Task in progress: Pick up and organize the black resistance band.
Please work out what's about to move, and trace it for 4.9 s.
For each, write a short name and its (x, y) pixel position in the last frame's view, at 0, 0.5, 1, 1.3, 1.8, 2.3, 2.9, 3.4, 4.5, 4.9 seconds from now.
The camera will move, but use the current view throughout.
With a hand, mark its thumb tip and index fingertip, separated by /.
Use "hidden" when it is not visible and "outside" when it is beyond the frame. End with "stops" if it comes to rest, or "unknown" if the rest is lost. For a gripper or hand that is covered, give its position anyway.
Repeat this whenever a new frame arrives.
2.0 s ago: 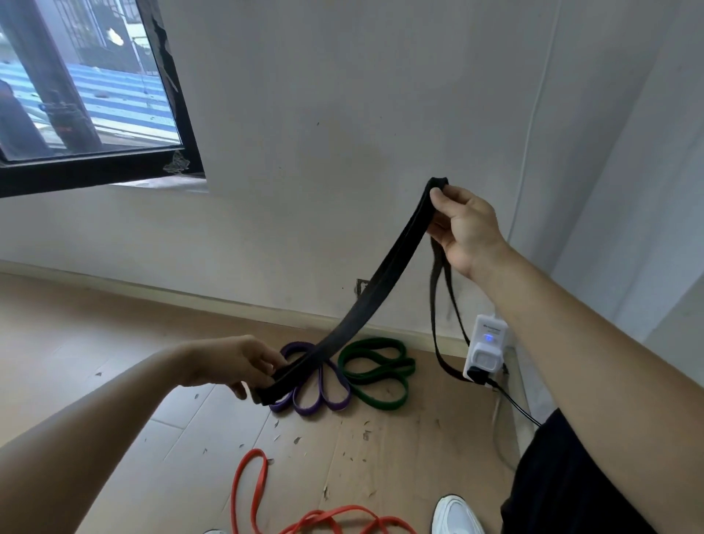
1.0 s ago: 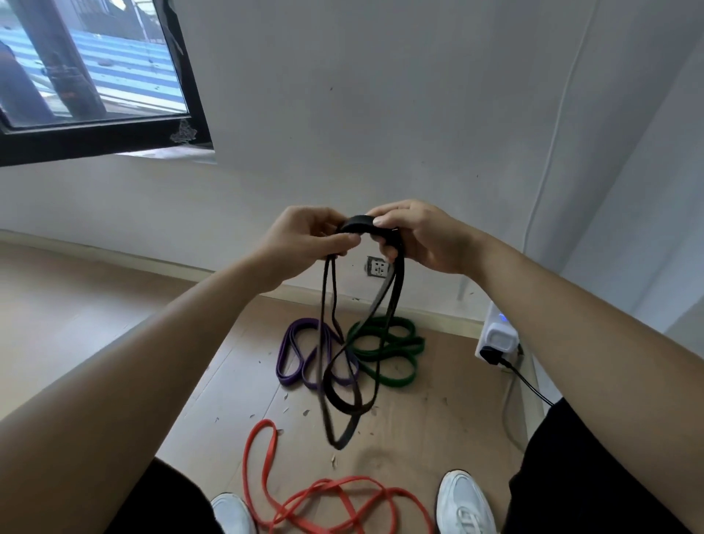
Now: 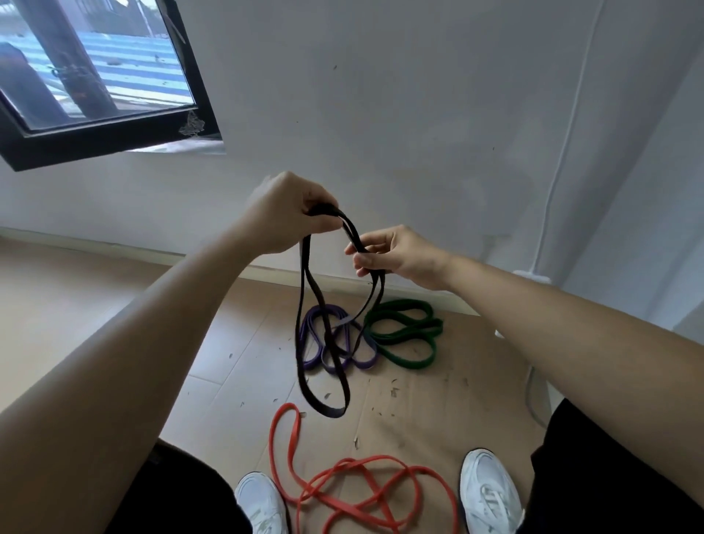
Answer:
black resistance band: (343, 220) (313, 232) (325, 200) (345, 279) (335, 265) (319, 271) (345, 247) (355, 285) (336, 307) (367, 334)
left hand: (339, 220)/(339, 208) (315, 248)/(320, 221) (317, 214)/(317, 204) (334, 201)/(335, 193) (266, 151)/(275, 148) (207, 208)/(216, 212) (280, 334)/(279, 329) (356, 295)/(352, 265) (344, 315)/(335, 308) (357, 296)/(349, 299)
right hand: (356, 260)/(349, 253) (326, 252)/(323, 241) (343, 233)/(340, 226) (322, 269)/(317, 246) (324, 294)/(322, 292) (346, 308)/(347, 302) (358, 260)/(352, 256) (349, 301)/(353, 271) (345, 315)/(342, 303) (360, 342)/(358, 305)

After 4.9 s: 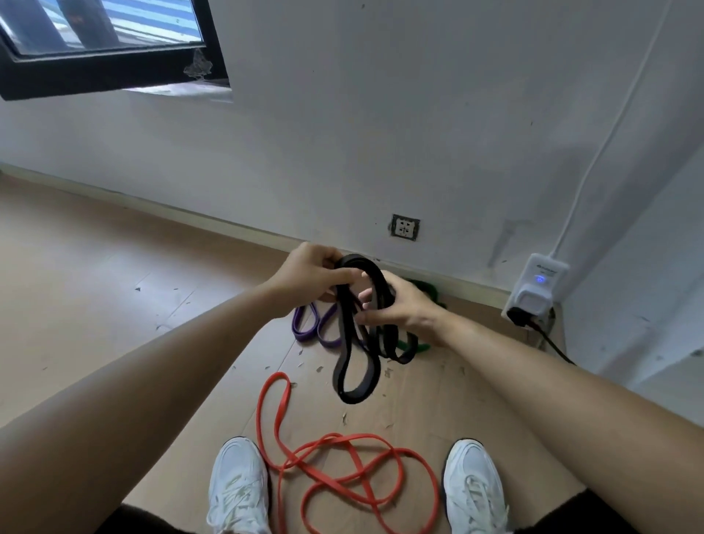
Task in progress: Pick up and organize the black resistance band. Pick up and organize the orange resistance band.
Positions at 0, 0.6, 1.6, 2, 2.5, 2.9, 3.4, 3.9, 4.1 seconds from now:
black resistance band: (365, 319) (373, 285) (357, 310) (363, 312) (363, 311) (388, 380) stops
orange resistance band: (339, 462) (339, 462) (339, 462) (339, 462) (339, 462) (339, 462) (326, 464) (344, 436) (345, 432)
left hand: (359, 273)/(350, 276) (349, 326)/(347, 334) (340, 372)/(330, 368) (338, 364)/(343, 358) (335, 363)/(340, 359) (326, 419)/(327, 417) (301, 446)/(299, 440) (329, 395)/(328, 389) (331, 384)/(332, 378)
right hand: (357, 323)/(360, 283) (381, 367)/(386, 353) (400, 372)/(403, 356) (410, 367)/(415, 367) (408, 363)/(411, 356) (370, 422)/(374, 412) (364, 456)/(360, 452) (335, 402)/(328, 383) (339, 391)/(332, 383)

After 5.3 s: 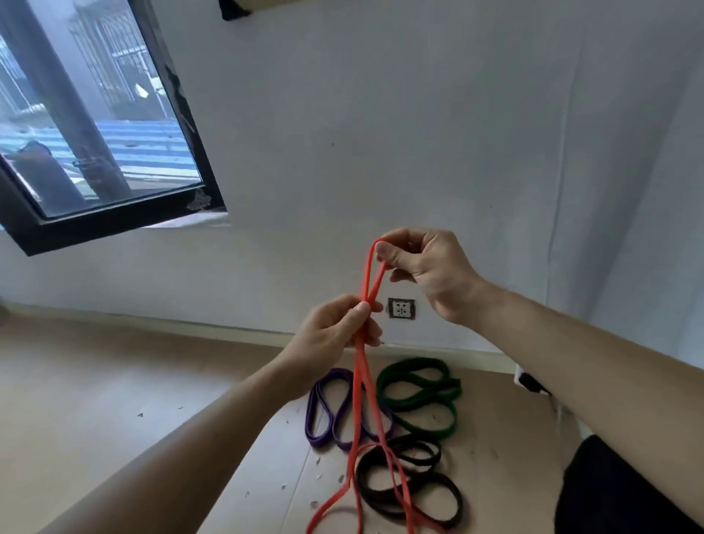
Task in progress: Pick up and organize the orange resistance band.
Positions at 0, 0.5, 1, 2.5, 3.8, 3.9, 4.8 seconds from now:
orange resistance band: (362, 363) (340, 356) (320, 375) (352, 366) (310, 307) (310, 300) (300, 279)
left hand: (363, 307)/(380, 312) (355, 327)/(364, 339) (338, 303)/(357, 315) (351, 361)/(361, 368) (315, 320)/(320, 315) (312, 307)/(321, 296) (296, 283)/(325, 269)
right hand: (378, 248)/(376, 248) (427, 216)/(425, 213) (411, 319)/(388, 275) (406, 206)/(396, 223) (443, 254)/(445, 255) (446, 249)/(447, 252) (451, 255)/(451, 256)

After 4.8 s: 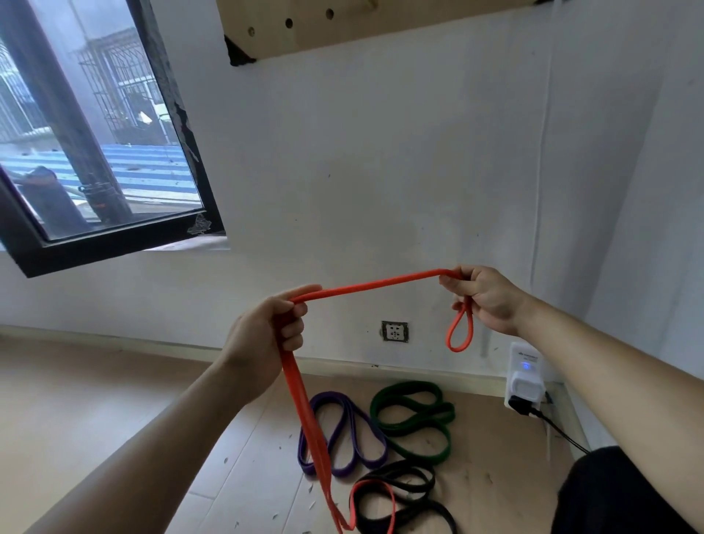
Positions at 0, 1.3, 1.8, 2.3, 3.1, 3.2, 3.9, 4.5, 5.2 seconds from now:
orange resistance band: (297, 303) (349, 326) (346, 299) (360, 273) (401, 264) (403, 263) (400, 272) (333, 286) (352, 263)
left hand: (294, 308)/(321, 294) (336, 326)/(349, 321) (341, 328)/(353, 331) (356, 323)/(372, 303) (377, 344)/(396, 346) (378, 345)/(398, 341) (366, 330)/(376, 324) (310, 289)/(320, 282) (342, 344)/(350, 348)
right hand: (440, 281)/(440, 282) (346, 346)/(343, 347) (364, 264)/(360, 278) (380, 236)/(372, 251) (446, 194)/(433, 215) (450, 197)/(436, 216) (460, 216)/(449, 233) (415, 351)/(414, 350) (360, 266)/(355, 274)

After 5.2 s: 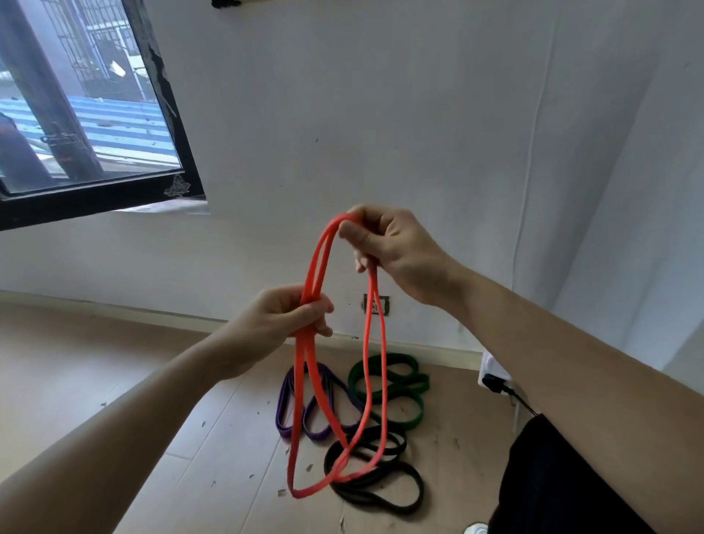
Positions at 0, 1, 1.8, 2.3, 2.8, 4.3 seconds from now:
orange resistance band: (336, 226) (349, 272) (387, 208) (445, 206) (444, 221) (356, 246)
left hand: (322, 307)/(330, 312) (321, 263)/(337, 292) (324, 335)/(328, 352) (314, 399)/(321, 396) (262, 362)/(259, 363) (309, 332)/(315, 324)
right hand: (344, 229)/(338, 238) (370, 307)/(373, 306) (403, 195)/(394, 219) (467, 189)/(451, 208) (469, 205)/(457, 224) (353, 254)/(352, 258)

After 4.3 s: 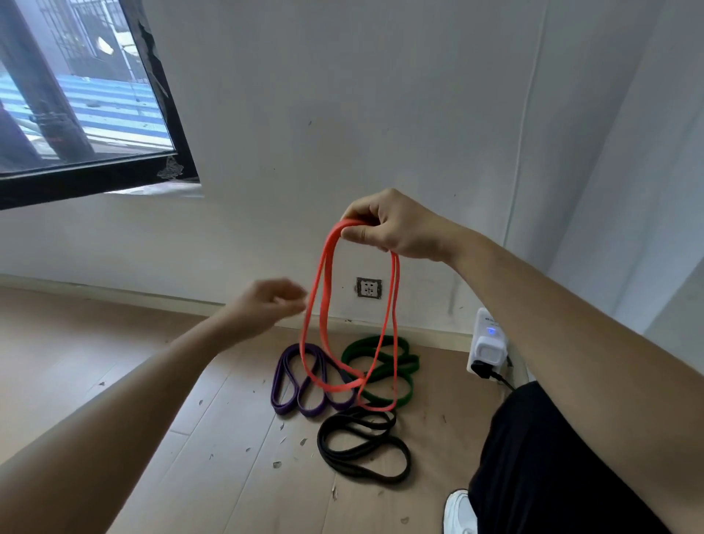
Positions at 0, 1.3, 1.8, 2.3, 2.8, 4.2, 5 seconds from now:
orange resistance band: (347, 226) (353, 258) (331, 236) (328, 296) (378, 303) (288, 335) (282, 421)
left hand: (302, 309)/(308, 301) (349, 280)/(347, 271) (309, 272)/(311, 265) (352, 282)/(349, 269) (384, 324)/(392, 318) (295, 299)/(291, 298) (276, 386)/(274, 387)
right hand: (344, 233)/(343, 237) (355, 271)/(353, 259) (355, 247)/(349, 244) (326, 214)/(316, 200) (390, 164)/(383, 153) (345, 354)/(342, 320) (277, 448)/(270, 425)

